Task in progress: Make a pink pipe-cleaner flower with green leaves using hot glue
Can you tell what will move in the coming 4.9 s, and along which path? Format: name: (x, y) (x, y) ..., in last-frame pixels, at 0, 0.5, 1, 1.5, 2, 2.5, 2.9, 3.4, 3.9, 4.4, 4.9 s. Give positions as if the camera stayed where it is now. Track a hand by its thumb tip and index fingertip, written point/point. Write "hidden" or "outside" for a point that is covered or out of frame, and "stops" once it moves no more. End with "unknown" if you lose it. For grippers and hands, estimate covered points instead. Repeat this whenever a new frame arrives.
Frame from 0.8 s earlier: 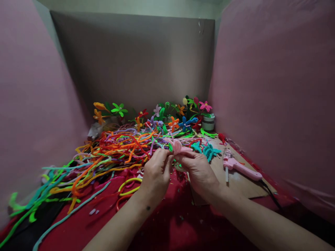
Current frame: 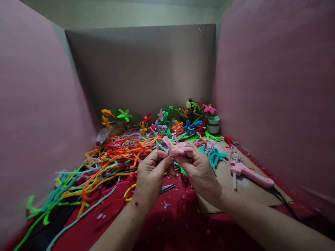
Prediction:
pink pipe-cleaner flower with yellow center: (175, 149) (177, 153) (178, 151) (177, 147) (178, 147) (172, 143) (175, 146) (179, 151) (181, 147) (181, 154) (179, 155)
left hand: (173, 158)/(171, 161) (176, 159)/(177, 165) (176, 159)/(176, 166) (175, 160)/(173, 169) (177, 158)/(175, 168) (173, 154)/(170, 166) (172, 158)/(174, 168) (173, 162)/(173, 175) (175, 156)/(179, 167) (168, 155)/(170, 169) (172, 161)/(179, 174)
right hand: (177, 156)/(172, 155) (179, 157)/(178, 162) (181, 155)/(179, 166) (177, 154)/(172, 151) (180, 153)/(180, 158) (172, 151)/(169, 150) (176, 155)/(172, 151) (176, 162)/(174, 161) (182, 155)/(182, 159) (184, 157)/(182, 163) (184, 159)/(183, 166)

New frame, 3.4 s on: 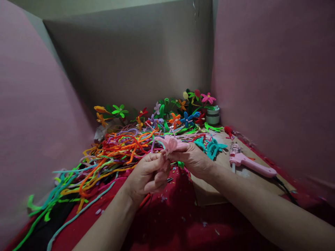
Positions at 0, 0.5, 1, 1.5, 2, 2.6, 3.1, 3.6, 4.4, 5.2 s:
pink pipe-cleaner flower with yellow center: (171, 144) (173, 140) (172, 148) (170, 148) (171, 146) (174, 149) (175, 137) (175, 133) (168, 133) (170, 136)
left hand: (165, 157)/(165, 170) (167, 150)/(173, 161) (158, 150)/(160, 164) (161, 156)/(169, 170) (174, 160)/(169, 165) (167, 161)/(187, 152) (140, 142)/(142, 133) (169, 151)/(173, 145) (166, 144)/(165, 152) (169, 147)/(171, 151)
right hand: (168, 156)/(165, 155) (173, 148)/(174, 152) (176, 151)/(174, 157) (176, 153)/(175, 161) (177, 152)/(176, 158) (176, 158)/(175, 167) (175, 148)/(175, 152) (172, 140)/(170, 138) (169, 144)/(163, 140) (171, 145)/(170, 147)

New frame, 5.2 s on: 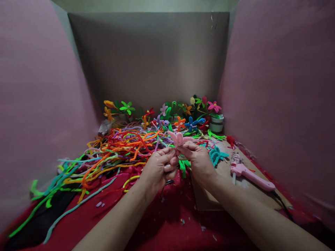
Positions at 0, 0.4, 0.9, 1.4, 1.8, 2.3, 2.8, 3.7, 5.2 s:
left hand: (177, 150)/(178, 154) (179, 152)/(179, 160) (170, 151)/(170, 158) (175, 150)/(173, 158) (175, 156)/(174, 161) (179, 154)/(178, 163) (175, 151)/(175, 159) (172, 153)/(173, 157) (174, 152)/(172, 158)
right hand: (178, 147)/(178, 150) (179, 149)/(179, 150) (176, 150)/(172, 149) (180, 147)/(178, 143) (177, 150)/(175, 151) (180, 150)/(179, 148) (178, 150)/(177, 148) (178, 150)/(172, 150) (177, 159)/(175, 152)

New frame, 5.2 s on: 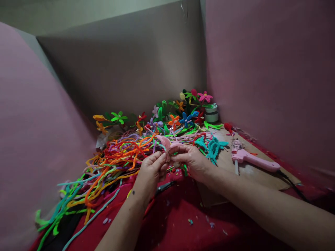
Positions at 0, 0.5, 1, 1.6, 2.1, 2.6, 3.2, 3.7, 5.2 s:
pink pipe-cleaner flower with yellow center: (169, 145) (168, 145) (171, 146) (173, 144) (170, 145) (169, 150) (166, 157) (169, 151) (163, 168)
left hand: (168, 153)/(168, 160) (167, 153)/(166, 161) (168, 158)/(166, 165) (173, 158)/(173, 165) (166, 158)/(167, 167) (157, 161)/(153, 145) (152, 155)/(151, 154) (163, 162)/(160, 176) (155, 147)/(168, 139)
right hand: (173, 160)/(169, 153) (171, 152)/(168, 151) (169, 155)/(171, 155) (172, 152)/(168, 148) (168, 157)/(163, 154) (172, 159)/(173, 170) (172, 166)/(174, 178) (175, 159)/(172, 165) (172, 176)/(174, 188)

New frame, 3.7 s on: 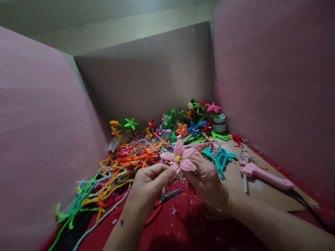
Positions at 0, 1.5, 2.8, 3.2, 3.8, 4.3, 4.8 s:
pink pipe-cleaner flower with yellow center: (178, 159) (173, 175) (181, 151) (185, 147) (184, 149) (180, 151) (179, 152)
left hand: (173, 169)/(170, 182) (168, 155)/(179, 149) (160, 160)/(159, 149) (183, 166)/(183, 165) (180, 162)/(182, 165) (177, 159)/(177, 168) (178, 164)/(179, 173)
right hand: (183, 167)/(181, 173) (181, 183)/(183, 194) (180, 162)/(177, 166) (181, 158)/(180, 155) (181, 157)/(177, 151) (178, 157)/(174, 155) (177, 159)/(177, 162)

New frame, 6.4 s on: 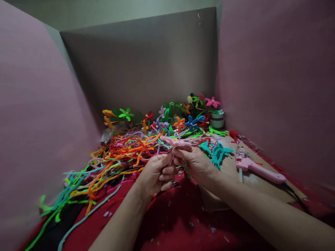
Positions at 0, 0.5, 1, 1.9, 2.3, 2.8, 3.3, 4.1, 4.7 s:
right hand: (175, 151)/(175, 156) (175, 152)/(175, 152) (175, 151)/(173, 154) (179, 150)/(175, 155) (177, 151)/(174, 154) (177, 148)/(171, 150) (177, 150)/(173, 155) (177, 152)/(173, 148) (175, 150)/(173, 151)

